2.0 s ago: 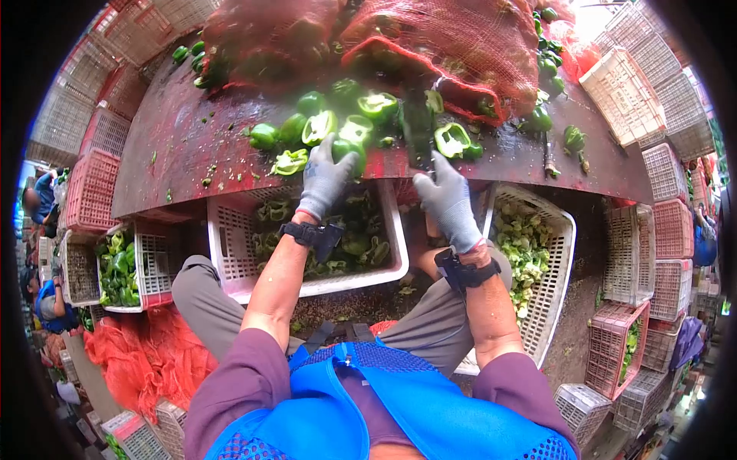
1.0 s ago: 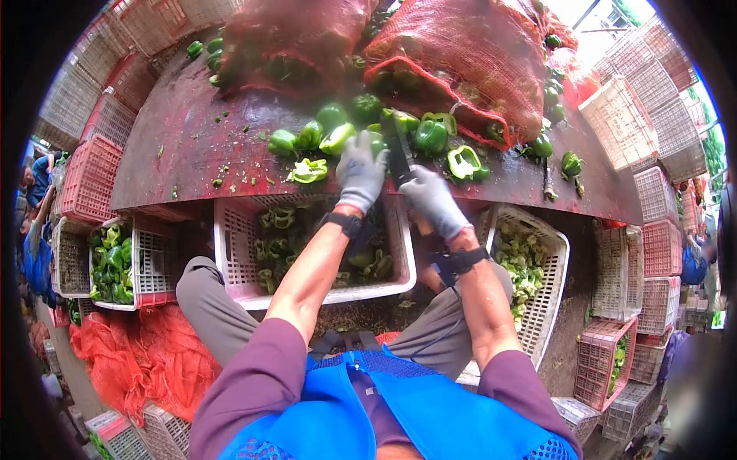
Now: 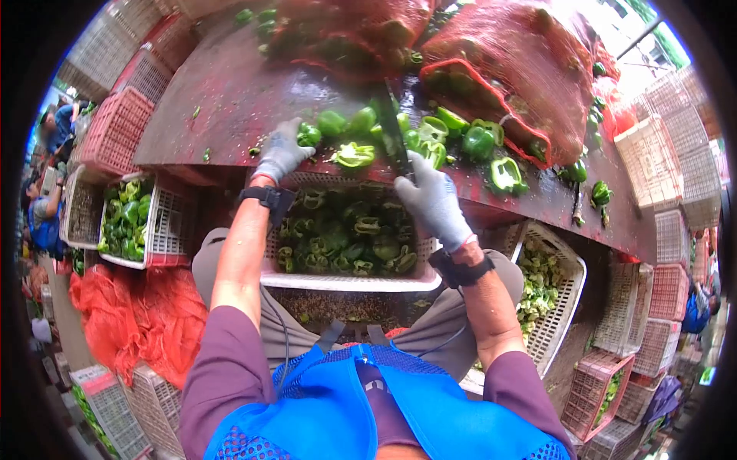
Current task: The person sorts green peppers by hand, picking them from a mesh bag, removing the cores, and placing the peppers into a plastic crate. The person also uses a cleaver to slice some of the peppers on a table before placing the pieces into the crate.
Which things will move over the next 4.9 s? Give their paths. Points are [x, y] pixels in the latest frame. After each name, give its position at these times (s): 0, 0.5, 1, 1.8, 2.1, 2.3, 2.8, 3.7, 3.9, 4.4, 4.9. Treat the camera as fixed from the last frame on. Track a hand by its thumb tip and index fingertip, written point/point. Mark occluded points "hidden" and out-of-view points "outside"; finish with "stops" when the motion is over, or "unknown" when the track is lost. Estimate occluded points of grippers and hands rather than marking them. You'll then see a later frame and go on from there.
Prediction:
cleaver with wooden handle: [394, 136] [321, 145] [325, 96] [399, 85] [387, 103] [395, 91] [573, 200] [541, 201] stops
small green pepper: [307, 136] [303, 141] [309, 140] [307, 140] [309, 139] [309, 140] [308, 135] [364, 209] [357, 229] [368, 249] [371, 235]
left hand: [312, 148]/[302, 120] [303, 151]/[291, 133] [302, 151]/[291, 133] [303, 149]/[291, 131] [304, 149]/[293, 131] [303, 150]/[292, 130] [317, 140]/[298, 124] [338, 205]/[366, 183] [336, 211]/[363, 192] [374, 253]/[367, 216] [370, 234]/[373, 229]
right hand: [404, 178]/[406, 156] [329, 175]/[334, 164] [326, 139]/[332, 127] [384, 111]/[391, 102] [381, 141]/[382, 134] [380, 123]/[387, 117] [551, 221]/[557, 201] [385, 217]/[359, 193] [372, 242]/[348, 216] [377, 278]/[370, 251] [367, 236]/[369, 230]

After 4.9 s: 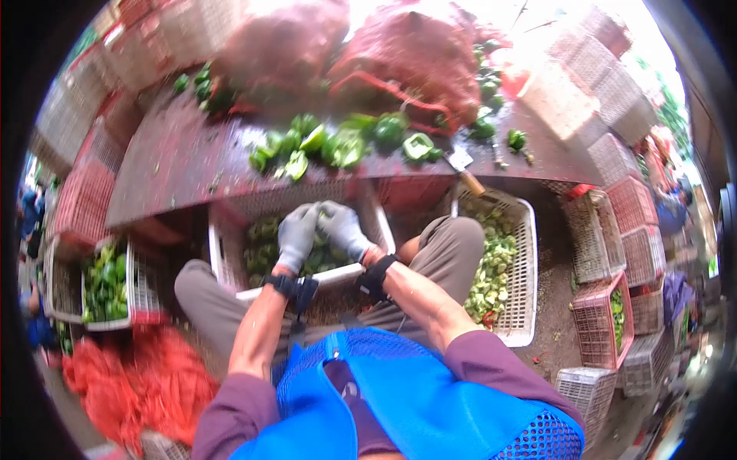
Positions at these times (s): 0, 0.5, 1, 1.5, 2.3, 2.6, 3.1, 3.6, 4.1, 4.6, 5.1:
pale green pepper half: [296, 166] [296, 166] [291, 160] [287, 208] hidden hidden hidden hidden hidden hidden hidden
large green pepper: hidden hidden hidden hidden hidden hidden [361, 210] [381, 220] [372, 215] [325, 215] [331, 217]
left hand: [315, 209]/[318, 209] [301, 196]/[286, 176] [263, 173]/[266, 173] [280, 187]/[288, 188] [342, 250]/[339, 241] [349, 244]/[347, 244] [368, 215]/[356, 206] [386, 219]/[380, 221] [374, 203]/[374, 209] [311, 201]/[338, 200] [337, 215]/[342, 209]
right hand: [314, 214]/[315, 212] [334, 182]/[327, 185] [292, 169]/[292, 164] [282, 211]/[283, 209] [458, 203]/[458, 190] [412, 192]/[406, 180] [373, 191]/[368, 192] [392, 205]/[393, 214] [379, 194]/[381, 205] [353, 186]/[351, 188] [334, 223]/[328, 200]

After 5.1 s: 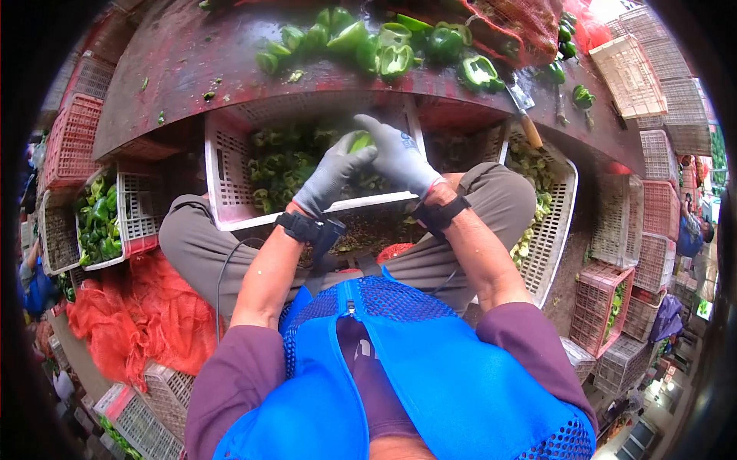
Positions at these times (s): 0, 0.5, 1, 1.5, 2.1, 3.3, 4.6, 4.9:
cut green pepper: [394, 61] [394, 61] [394, 61] [394, 61] [394, 61] [394, 61] [394, 61] [376, 75]
large green pepper: [362, 144] [336, 146] [56, 239] hidden hidden hidden hidden hidden
dark green pepper half: [367, 55] [367, 55] [367, 55] [367, 55] [367, 55] [336, 104] hidden hidden
left hand: [372, 146]/[377, 135] [329, 125]/[345, 120] [63, 204]/[80, 192] [227, 84]/[245, 80] [306, 111]/[322, 116] [319, 79]/[338, 75] [351, 118]/[350, 118] [338, 107]/[344, 106]
right hand: [365, 150]/[359, 119] [385, 130]/[377, 100] [465, 129]/[462, 103] [547, 206]/[555, 190] [431, 74]/[441, 56] [343, 88]/[332, 79] [412, 81]/[415, 61] [368, 88]/[372, 81]

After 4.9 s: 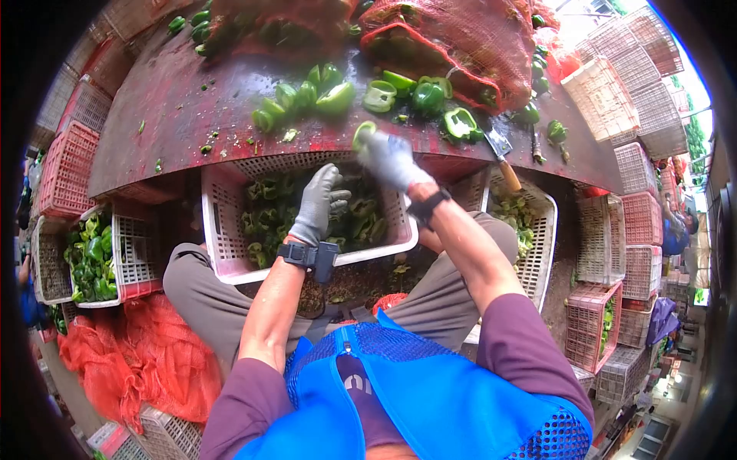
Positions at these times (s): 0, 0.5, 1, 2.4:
cut green pepper: [366, 137] [352, 213] hidden hidden
left hand: [332, 169]/[337, 166] [347, 186]/[349, 185] [336, 115]/[328, 100] [292, 191]/[288, 187]
right hand: [359, 149]/[362, 142] [358, 228]/[357, 221] [481, 175]/[482, 172] [326, 193]/[326, 185]

